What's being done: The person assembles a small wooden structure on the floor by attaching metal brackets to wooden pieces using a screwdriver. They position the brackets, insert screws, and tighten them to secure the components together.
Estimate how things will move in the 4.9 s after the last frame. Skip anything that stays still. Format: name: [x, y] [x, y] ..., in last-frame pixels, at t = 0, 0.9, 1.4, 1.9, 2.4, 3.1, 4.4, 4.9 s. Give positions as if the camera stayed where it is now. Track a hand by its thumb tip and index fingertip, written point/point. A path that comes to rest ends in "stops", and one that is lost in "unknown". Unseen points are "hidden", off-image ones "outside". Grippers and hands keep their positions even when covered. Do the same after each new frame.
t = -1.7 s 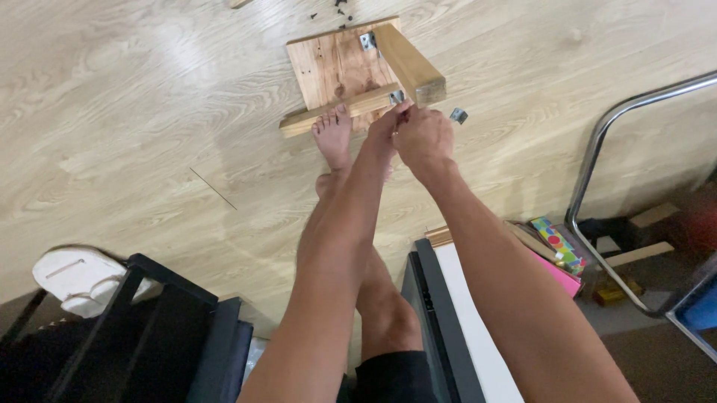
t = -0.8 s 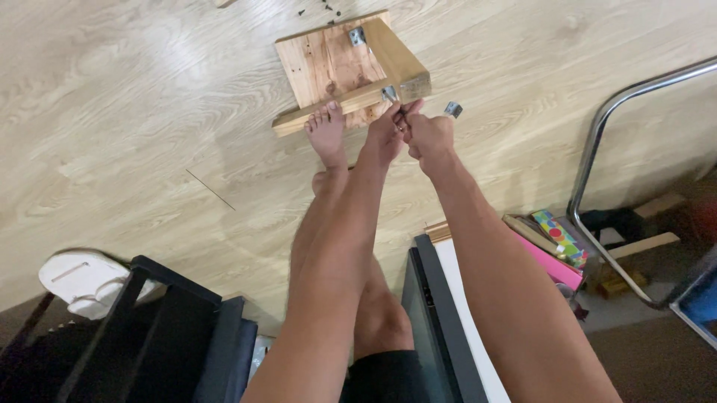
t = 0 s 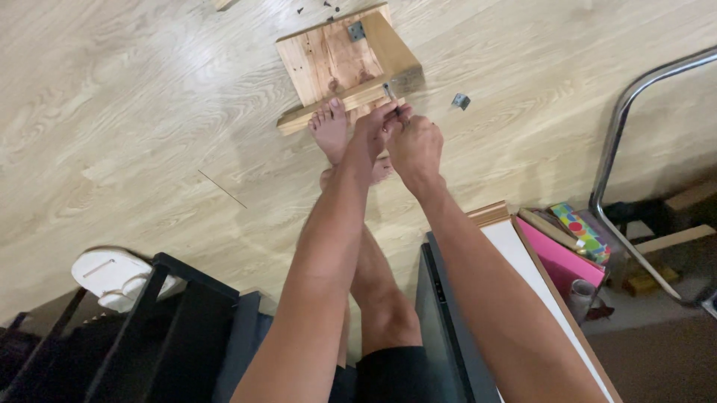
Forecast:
screwdriver with purple and red handle: [395, 109] [390, 112] [397, 126] [384, 124] [379, 124] [354, 125] [355, 134] [355, 134]
left hand: [394, 100]/[398, 103] [388, 106]/[398, 107] [394, 101]/[402, 104] [380, 100]/[395, 98] [388, 97]/[398, 100] [370, 103]/[371, 111] [369, 106]/[372, 107] [370, 110]/[369, 107]
right hand: [399, 122]/[404, 132] [393, 125]/[415, 100] [393, 123]/[399, 135] [374, 133]/[410, 104] [381, 133]/[395, 116] [409, 130]/[411, 116] [366, 92]/[359, 95] [369, 93]/[361, 98]

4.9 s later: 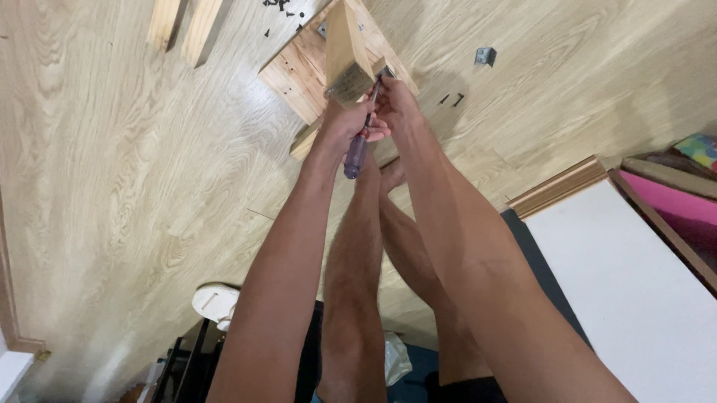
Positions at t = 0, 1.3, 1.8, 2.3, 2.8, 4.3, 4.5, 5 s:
screwdriver with purple and red handle: [362, 134] [384, 170] [389, 166] [394, 174] [383, 160] [392, 153] [388, 158] [407, 165]
plain wooden leg: [311, 134] [311, 134] [311, 134] [311, 134] [311, 134] [474, 96] [471, 104] [452, 79]
small metal angle bracket: [387, 72] [387, 72] [387, 72] [437, 64] [452, 49] stops
left hand: [371, 103]/[372, 99] [383, 141]/[386, 154] [384, 132]/[385, 145] [389, 130]/[391, 144] [378, 128]/[381, 140] [401, 138]/[395, 149] [397, 142]/[391, 154] [407, 166]/[396, 170]
right hand: [384, 76]/[375, 84] [435, 120]/[434, 123] [403, 96]/[425, 77] [439, 66]/[444, 68] [408, 79]/[418, 93] [473, 73]/[490, 75] [474, 81]/[489, 84] [422, 210]/[413, 197]

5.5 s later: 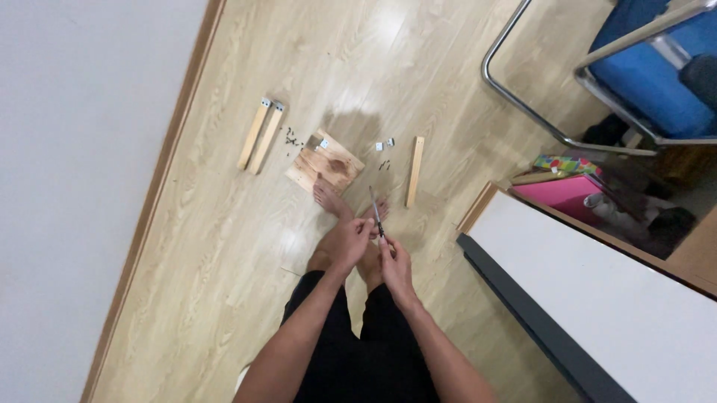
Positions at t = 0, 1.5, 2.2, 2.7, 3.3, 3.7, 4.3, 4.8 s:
screwdriver with purple and red handle: [379, 224] [356, 251] [356, 256] [359, 242] [367, 250] [371, 252] [398, 232] [374, 235]
wooden leg with metal brackets: [315, 142] [315, 142] [315, 142] [315, 142] [312, 151] [331, 195] [365, 231] [339, 248]
left hand: [370, 221]/[373, 226] [328, 221]/[328, 220] [309, 212]/[307, 213] [325, 162]/[308, 151] [309, 162]/[298, 158] [313, 207]/[309, 211] [322, 262]/[321, 247] [358, 250]/[356, 223]
right hand: [381, 241]/[378, 237] [356, 264]/[348, 269] [351, 260]/[344, 266] [354, 246]/[348, 251] [362, 252]/[357, 259] [368, 264]/[366, 264] [380, 230]/[385, 224] [350, 239]/[352, 235]

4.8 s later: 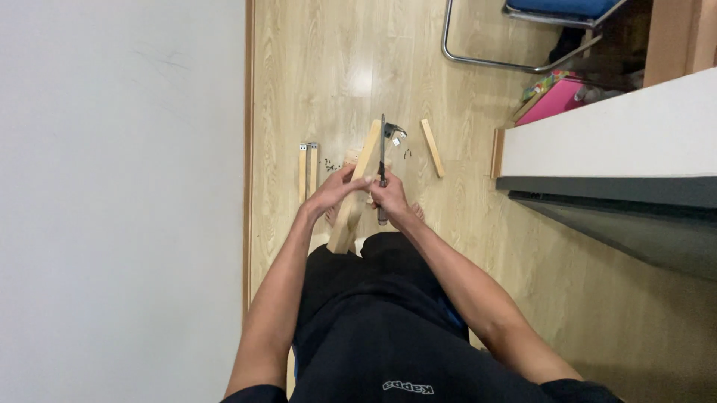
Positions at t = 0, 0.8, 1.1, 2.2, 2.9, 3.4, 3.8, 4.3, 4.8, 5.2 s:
wooden leg with metal brackets: [357, 188] [318, 189] [316, 191] [317, 172] [318, 174] [319, 177] [320, 177] [321, 181] stops
left hand: [369, 181]/[366, 169] [335, 131]/[345, 143] [341, 138]/[346, 146] [343, 161]/[332, 159] [345, 160]/[338, 158] [347, 162]/[341, 160] stops
right hand: [363, 179]/[366, 179] [395, 185]/[399, 173] [390, 185]/[395, 176] [394, 187]/[396, 184] [396, 189]/[402, 185] [398, 190]/[407, 188] [403, 186]/[413, 188] [402, 180]/[414, 181] [403, 183]/[412, 176] [402, 180]/[413, 175]

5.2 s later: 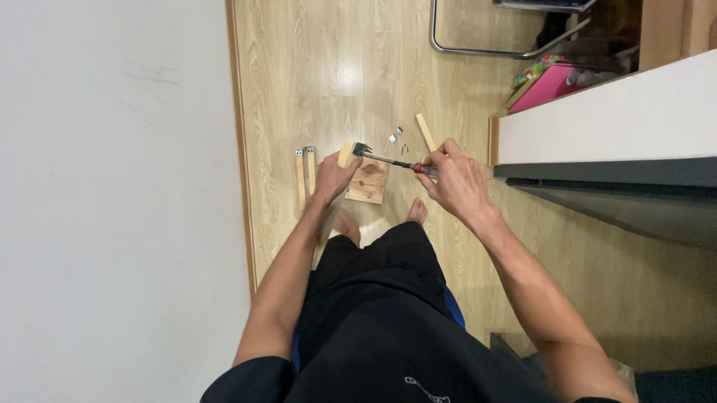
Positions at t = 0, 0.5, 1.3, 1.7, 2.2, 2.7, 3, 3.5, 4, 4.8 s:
screwdriver with purple and red handle: [404, 165] [404, 162] [404, 163] [403, 162] [404, 161] [392, 164] [375, 136] [375, 143] [373, 145] [412, 145]
wooden leg with metal brackets: [335, 188] [333, 190] [333, 191] [333, 193] [335, 203] [340, 205] [346, 205] [350, 209] [351, 210] [359, 213]
left hand: [361, 160]/[353, 160] [361, 158]/[358, 160] [360, 157]/[357, 158] [361, 157]/[359, 160] [359, 153]/[359, 160] [364, 151]/[365, 159] [375, 153]/[372, 158] [383, 161]/[378, 160] stops
right hand: [417, 176]/[428, 170] [417, 175]/[422, 166] [415, 172]/[427, 165] [415, 174]/[426, 166] [418, 173]/[424, 162] [412, 178]/[413, 169] [380, 148]/[395, 157] [380, 154]/[389, 153] [382, 159]/[387, 151] [409, 165]/[411, 164]

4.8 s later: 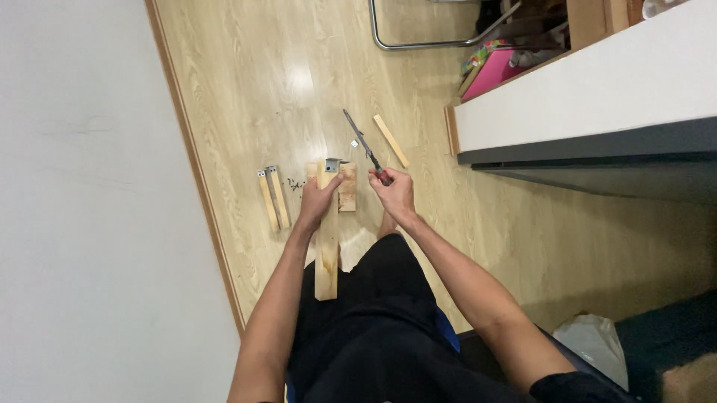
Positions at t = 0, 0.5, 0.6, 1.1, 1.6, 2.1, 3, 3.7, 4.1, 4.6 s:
screwdriver with purple and red handle: [371, 156] [397, 148] [395, 148] [389, 145] [384, 139] [370, 146] [361, 164] [356, 169] stops
wooden leg with metal brackets: [327, 229] [340, 211] [340, 209] [346, 200] [341, 200] [324, 195] [308, 197] [307, 203] [302, 182] [300, 175]
left hand: [342, 175]/[342, 178] [341, 163]/[342, 172] [339, 161]/[340, 170] [341, 169]/[343, 177] [336, 170]/[338, 177] [319, 151]/[323, 163] [319, 143]/[315, 151] [313, 139]/[310, 153] [316, 141]/[309, 152] [315, 144]/[306, 154]
right hand: [370, 175]/[373, 174] [390, 163]/[391, 164] [386, 160]/[390, 161] [388, 156]/[390, 155] [382, 147]/[385, 150] [379, 154]/[379, 150] [377, 175]/[378, 164] [370, 170]/[368, 182] [368, 172]/[364, 189] [365, 177]/[370, 177]

